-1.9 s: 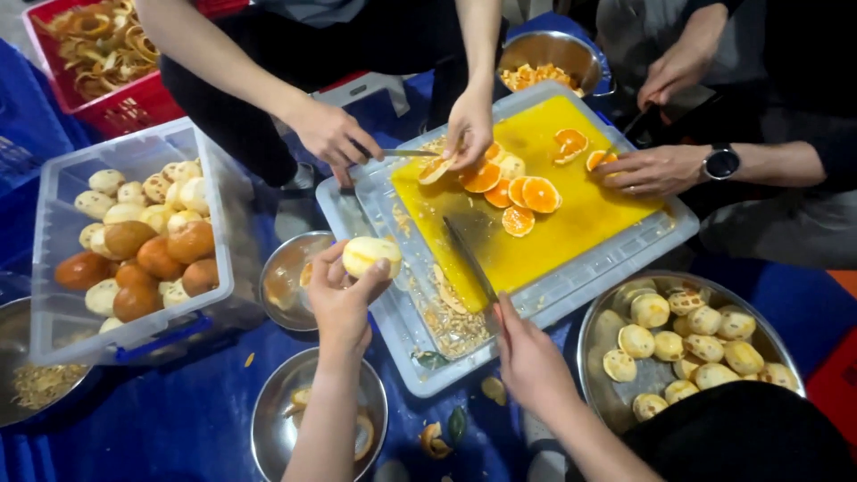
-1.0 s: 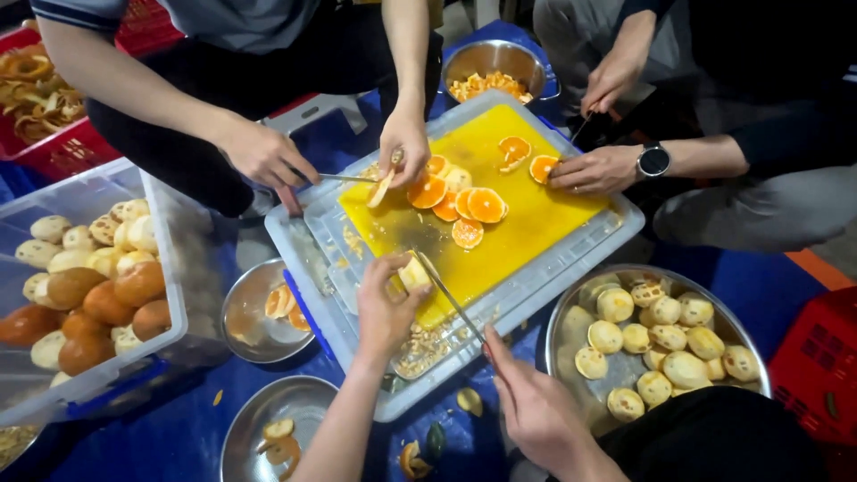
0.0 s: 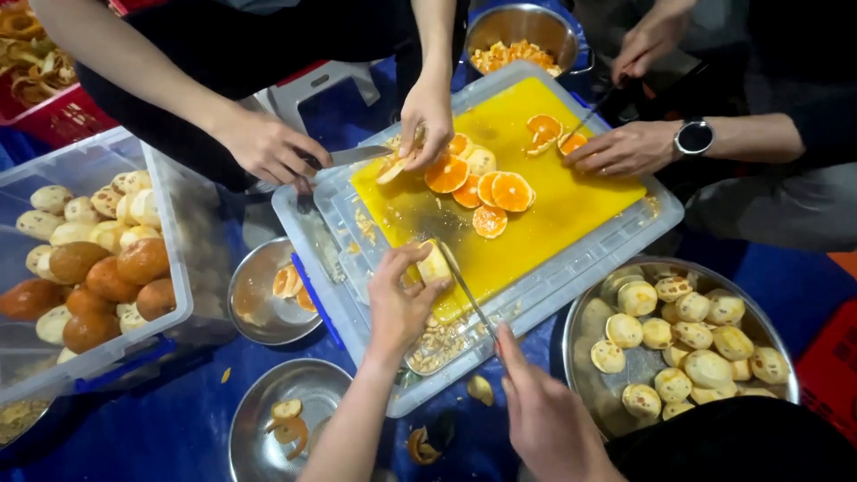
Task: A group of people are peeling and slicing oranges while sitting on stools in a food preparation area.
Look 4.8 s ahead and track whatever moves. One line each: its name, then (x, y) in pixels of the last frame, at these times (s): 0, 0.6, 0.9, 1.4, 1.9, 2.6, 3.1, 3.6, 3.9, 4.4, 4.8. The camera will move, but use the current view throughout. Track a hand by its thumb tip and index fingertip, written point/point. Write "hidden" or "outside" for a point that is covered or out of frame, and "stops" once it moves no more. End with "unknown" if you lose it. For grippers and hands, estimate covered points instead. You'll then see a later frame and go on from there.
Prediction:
red-handled knife: (482, 319) (471, 316) (478, 320) (473, 320) (457, 308) (466, 322) (465, 327) (464, 324) stops
left hand: (448, 277)/(433, 249) (440, 276)/(427, 244) (434, 274)/(421, 241) (439, 274)/(424, 247) (437, 274)/(422, 248) (423, 273)/(413, 244) (426, 272)/(414, 254) (427, 273)/(415, 253) (424, 271)/(413, 250) stops
right hand: (504, 382)/(504, 322) (487, 370)/(488, 314) (495, 374)/(497, 311) (487, 377)/(490, 312) (470, 358)/(469, 298) (485, 381)/(485, 319) (484, 383)/(485, 320) (488, 395)/(489, 335) (482, 373)/(482, 309) (481, 378)/(476, 316) (473, 369)/(469, 308)

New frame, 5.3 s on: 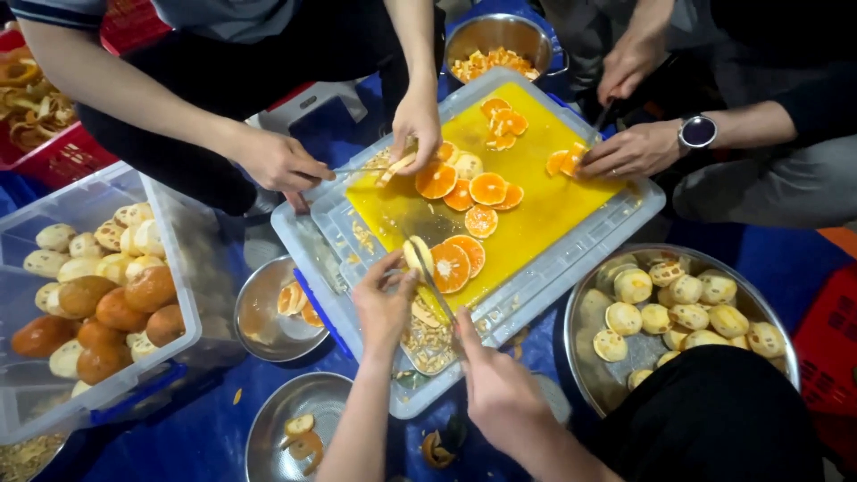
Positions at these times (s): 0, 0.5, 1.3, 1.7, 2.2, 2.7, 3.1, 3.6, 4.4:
red-handled knife: (449, 313) (432, 291) (426, 300) (452, 309) (563, 323) (595, 328) (597, 312) (498, 354) (446, 385)
peeled orange: (416, 257) (411, 248) (398, 243) (361, 255) (418, 244) (427, 250) (433, 255) (347, 311) (297, 361)
round orange slice: (467, 254) (467, 254) (467, 254) (467, 254) (467, 254) (471, 243) (474, 233) (387, 294) (335, 343)
left hand: (415, 269)/(402, 249) (411, 263)/(400, 245) (405, 251)/(392, 238) (365, 266)/(346, 242) (425, 252)/(427, 219) (467, 265)/(475, 237) (463, 228)/(459, 215) (372, 292)/(367, 291) (314, 343)/(310, 342)
right hand: (461, 359)/(460, 300) (454, 358)/(446, 284) (451, 370)/(440, 295) (482, 356)/(477, 301) (586, 367)/(575, 311) (617, 366)/(602, 312) (613, 352)/(603, 298) (538, 399)/(515, 338) (489, 424)/(462, 366)

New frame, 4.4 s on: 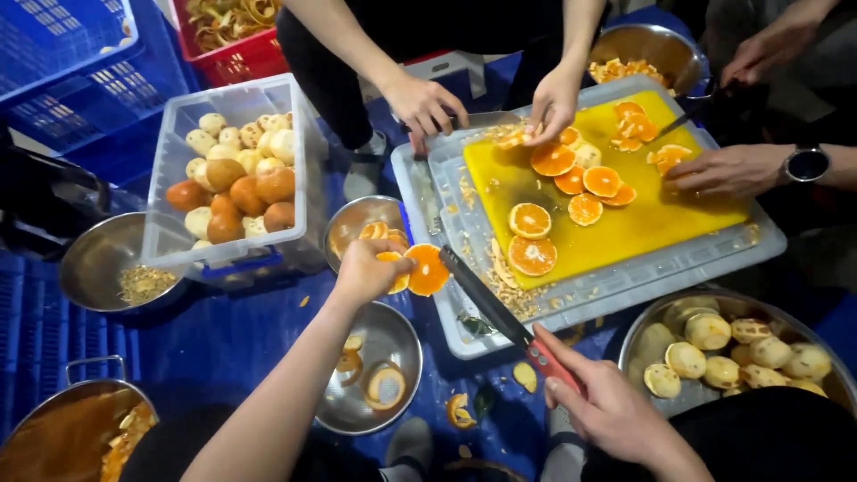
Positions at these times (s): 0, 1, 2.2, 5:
red-handled knife: (517, 335) (558, 334) (558, 336) (558, 359)
peeled orange: (392, 272) (403, 248) (403, 248) hidden
round orange slice: (426, 269) (466, 278) (467, 249) (393, 245)
left hand: (412, 261)/(406, 260) (496, 258)/(478, 272) (475, 266)/(478, 231) (397, 238)/(377, 232)
right hand: (550, 378)/(535, 325) (575, 371)/(567, 319) (589, 379)/(573, 325) (592, 414)/(589, 370)

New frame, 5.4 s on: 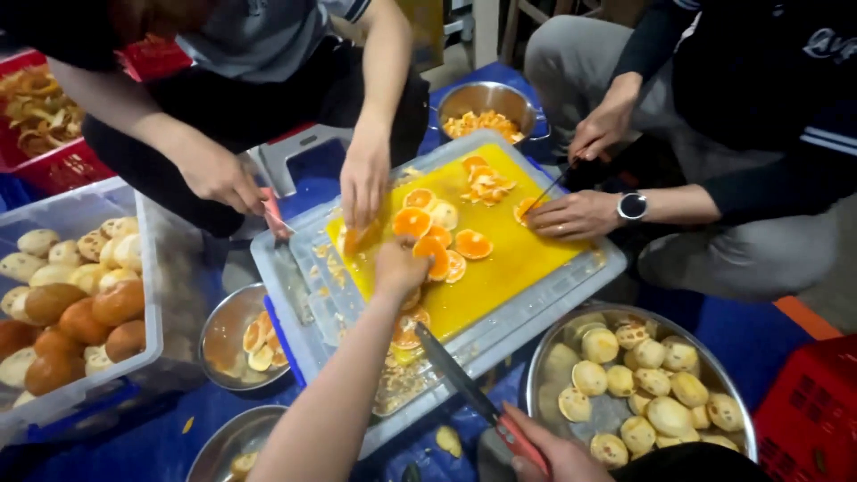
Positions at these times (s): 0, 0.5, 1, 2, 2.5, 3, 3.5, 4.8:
red-handled knife: (487, 410) (493, 398) (497, 384) (486, 384) (469, 389) (480, 392) outside (709, 364)
round orange slice: (430, 257) (435, 240) stops
round orange slice: (411, 328) (411, 328) (411, 328) (411, 330) (326, 328) hidden hidden hidden
thick orange slice: (399, 292) (399, 292) (383, 295) (254, 337) hidden hidden hidden hidden
left hand: (428, 259)/(418, 243) (408, 307)/(393, 265) (385, 306)/(380, 296) (414, 342)/(399, 309) (313, 338)/(306, 317) (204, 334)/(187, 330) (569, 391)/(573, 378) (500, 356)/(508, 365)
right hand: (514, 454)/(504, 398) (519, 446)/(513, 392) (522, 433)/(518, 377) (506, 433)/(505, 376) (492, 439)/(486, 383) (511, 455)/(504, 395) outside (663, 386)/(640, 381)

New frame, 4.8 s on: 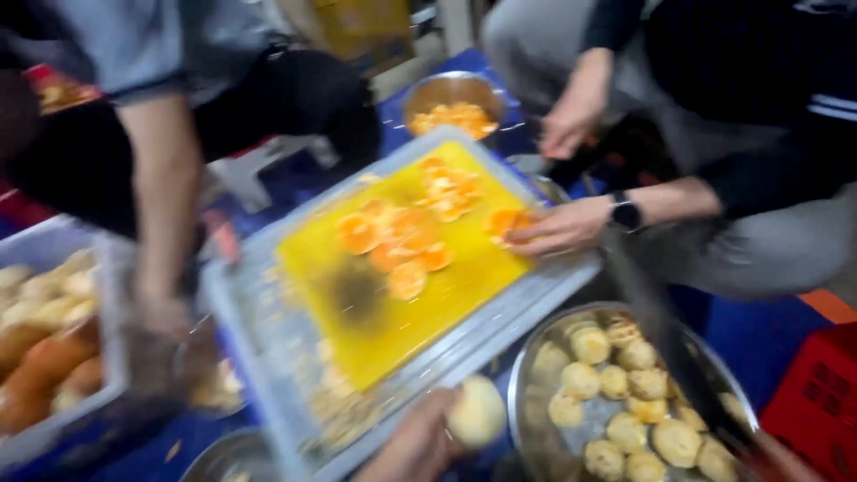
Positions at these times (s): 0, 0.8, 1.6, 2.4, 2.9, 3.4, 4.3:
red-handled knife: (696, 388) (364, 402) (355, 387) (349, 414) (346, 405) (345, 392) (349, 410)
peeled orange: (475, 411) (323, 339) (329, 338) (321, 343) (324, 342) (327, 337) (320, 338)
left hand: (461, 387)/(472, 395) (330, 354)/(316, 330) (332, 353)/(322, 329) (319, 357)/(313, 325) (325, 355)/(316, 325) (323, 350)/(316, 321) (315, 347)/(312, 321)
right hand: (643, 416)/(622, 406) (381, 464)/(379, 396) (363, 427)/(358, 366) (360, 469)/(358, 399) (361, 466)/(355, 391) (361, 458)/(356, 388) outside/(368, 411)

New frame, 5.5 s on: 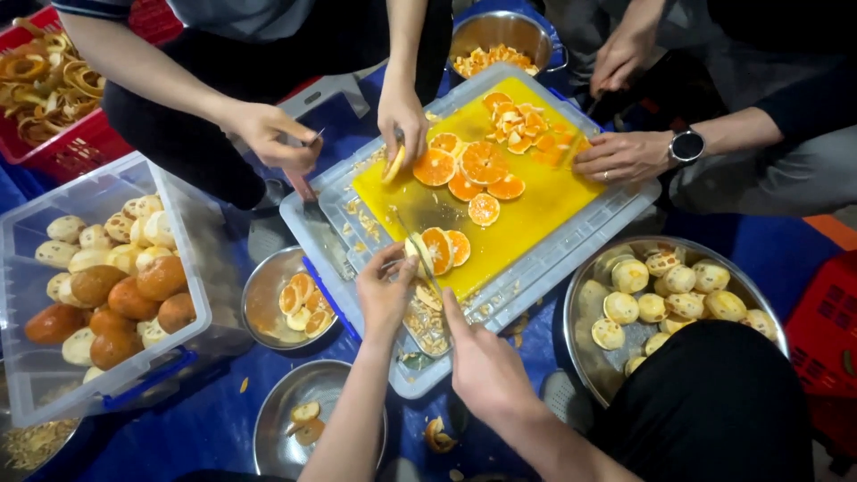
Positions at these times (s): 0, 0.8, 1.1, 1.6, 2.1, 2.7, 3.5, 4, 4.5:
red-handled knife: (437, 289) (446, 295) (476, 297) (550, 285) (552, 289) (559, 281) (453, 343) (492, 320) (500, 311)
peeled orange: (415, 254) (385, 265) (370, 266) (453, 186) (484, 163) (484, 163) hidden hidden hidden
round orange slice: (455, 248) (455, 248) (455, 248) (455, 248) (464, 224) (476, 195) (340, 317) (375, 293) (384, 293)
left hand: (417, 258)/(406, 246) (389, 270)/(372, 257) (378, 286)/(360, 255) (450, 205)/(431, 173) (467, 246)/(467, 238) (465, 202)/(459, 181) (336, 328)/(344, 291) (373, 301)/(385, 265) (381, 300)/(394, 264)
right hand: (463, 353)/(449, 289) (475, 351)/(461, 291) (496, 334)/(485, 282) (563, 322)/(559, 272) (568, 326)/(561, 277) (577, 320)/(565, 268) (490, 371)/(462, 330) (542, 345)/(510, 307) (544, 338)/(512, 303)

